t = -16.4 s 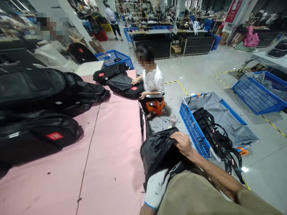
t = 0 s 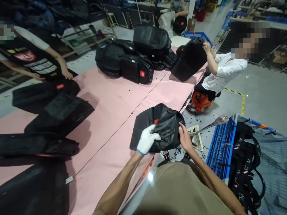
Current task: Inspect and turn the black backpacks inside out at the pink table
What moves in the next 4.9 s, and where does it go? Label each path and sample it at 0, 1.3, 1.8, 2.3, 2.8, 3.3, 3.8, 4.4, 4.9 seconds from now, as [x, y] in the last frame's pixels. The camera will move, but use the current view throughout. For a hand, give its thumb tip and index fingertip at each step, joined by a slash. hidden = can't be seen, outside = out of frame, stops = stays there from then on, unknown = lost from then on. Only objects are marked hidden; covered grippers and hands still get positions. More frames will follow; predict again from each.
black backpack with white scribble print: [159, 127] [143, 134] [177, 150] [215, 138] [215, 124] [211, 133] [209, 129] [207, 124] [213, 134]
left hand: [159, 138]/[161, 132] [122, 136]/[120, 130] [167, 125]/[172, 118] [211, 126]/[222, 116] [220, 107]/[217, 109] [222, 113]/[215, 118] [214, 108]/[205, 111] [198, 108]/[190, 113] [194, 130]/[194, 132]

